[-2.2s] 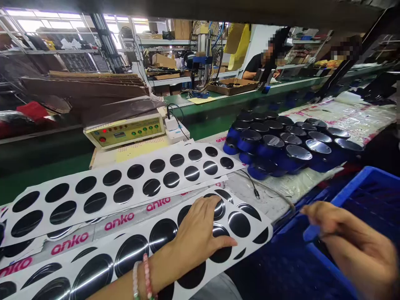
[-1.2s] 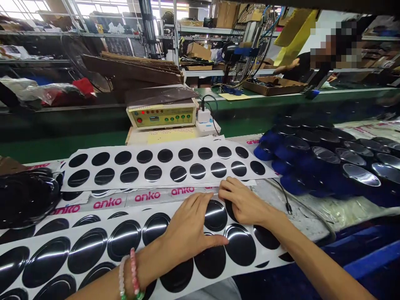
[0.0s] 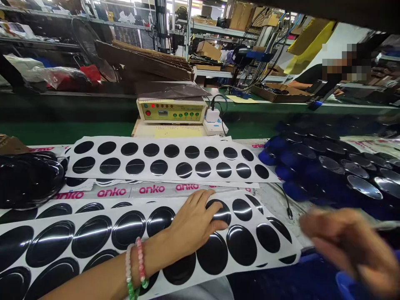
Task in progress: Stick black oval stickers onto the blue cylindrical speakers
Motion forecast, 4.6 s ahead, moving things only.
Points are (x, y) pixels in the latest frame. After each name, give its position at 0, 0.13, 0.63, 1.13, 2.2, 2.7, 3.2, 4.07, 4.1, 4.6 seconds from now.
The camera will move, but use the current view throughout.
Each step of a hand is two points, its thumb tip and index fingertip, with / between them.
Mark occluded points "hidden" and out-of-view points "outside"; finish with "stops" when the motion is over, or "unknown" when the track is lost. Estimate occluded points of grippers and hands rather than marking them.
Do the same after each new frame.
white sheet of black oval stickers: (162, 242) (161, 242) (161, 243) (131, 250) (136, 248) (136, 247) (133, 248) (134, 246) (133, 247) (136, 248)
bunch of black sticker ring offcuts: hidden (259, 254) (246, 241) (271, 251) hidden (216, 282) (290, 263) (219, 284) (216, 284) (179, 295)
left hand: (228, 230)/(222, 207) (220, 217)/(223, 206) (219, 215)/(223, 205) (204, 207)/(207, 206) (186, 220)/(188, 205) (186, 221)/(188, 205) (178, 215)/(183, 205) (162, 224)/(167, 210) (160, 224)/(165, 211) (135, 230)/(141, 216)

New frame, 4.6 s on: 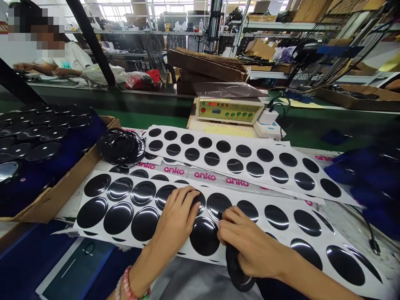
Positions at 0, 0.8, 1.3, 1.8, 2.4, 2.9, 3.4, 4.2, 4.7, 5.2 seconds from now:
white sheet of black oval stickers: (191, 219) (189, 218) (197, 221) (204, 217) (203, 218) (204, 219) (205, 222) (215, 225) stops
bunch of black sticker ring offcuts: (239, 268) (216, 218) (223, 222) (226, 235) (230, 253) (227, 253) (236, 242) (251, 224) (229, 260) (211, 253)
left hand: (196, 203)/(201, 194) (196, 209)/(193, 188) (201, 212)/(200, 192) (203, 202)/(206, 187) (188, 202)/(192, 191) (187, 201)/(192, 192) (187, 204)/(193, 190) (195, 210)/(192, 192) (174, 198)/(179, 185) (170, 197)/(175, 188)
right hand: (238, 247)/(230, 248) (225, 206)/(204, 199) (233, 209)/(220, 210) unknown

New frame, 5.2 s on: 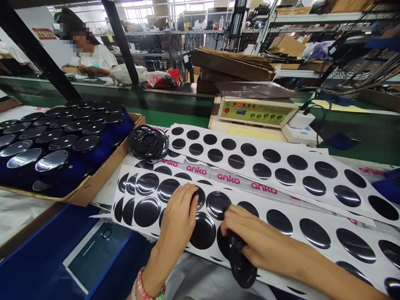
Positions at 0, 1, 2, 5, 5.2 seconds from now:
white sheet of black oval stickers: (244, 232) (243, 230) (240, 231) (191, 219) (191, 218)
bunch of black sticker ring offcuts: (241, 261) (234, 229) (244, 257) (190, 234) (178, 232)
left hand: (196, 197)/(200, 189) (194, 198)/(198, 186) (180, 194)/(185, 183) (149, 188)/(154, 177) (148, 187)/(154, 177)
right hand: (255, 246)/(229, 241) (246, 218)/(214, 206) (247, 240)/(205, 231) (195, 219)/(184, 223) (188, 215)/(164, 214)

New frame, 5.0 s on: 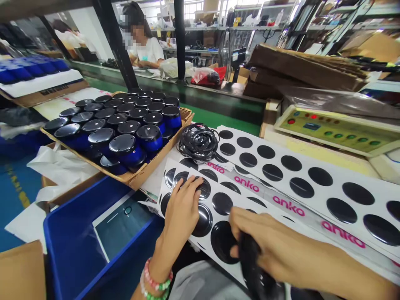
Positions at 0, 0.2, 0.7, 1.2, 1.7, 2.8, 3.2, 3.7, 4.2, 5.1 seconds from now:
white sheet of black oval stickers: (251, 246) (251, 244) (252, 247) (254, 246) (245, 235) (245, 240) (248, 240) (255, 244) (255, 241) (256, 246)
bunch of black sticker ring offcuts: (256, 268) (232, 255) (257, 278) (262, 273) (205, 228) (292, 249) (211, 235) (226, 256) (240, 229) (213, 204)
left hand: (198, 191)/(204, 181) (197, 190)/(204, 180) (199, 194)/(206, 184) (186, 194)/(195, 178) (186, 196)/(192, 175) (187, 196)/(194, 177) (187, 196)/(195, 180) (202, 206)/(202, 187) (200, 206)/(193, 172) (199, 208)/(194, 172)
right hand: (259, 250)/(249, 251) (243, 237)/(214, 226) (275, 265)/(239, 256) (280, 259)/(232, 242) (215, 217)/(201, 213) (240, 232)/(228, 236) (219, 220)/(195, 212) (240, 240)/(209, 234) (227, 208)/(206, 196) (217, 191)/(202, 185)

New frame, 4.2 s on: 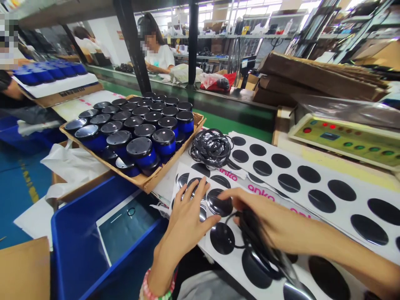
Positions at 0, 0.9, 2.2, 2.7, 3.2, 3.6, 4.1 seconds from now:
bunch of black sticker ring offcuts: (262, 243) (228, 213) (227, 212) (259, 236) (287, 198) (214, 149) (219, 148)
left hand: (214, 214)/(208, 178) (212, 216)/(209, 178) (219, 224)/(210, 182) (223, 228)/(221, 187) (229, 234)/(228, 205) (221, 186)/(220, 162) (223, 151)/(219, 147)
right hand: (246, 219)/(224, 205) (232, 200)/(216, 192) (234, 200)/(218, 196) (250, 217)/(235, 216) (260, 175)/(255, 172) (198, 139)/(199, 130) (210, 137)/(209, 129)

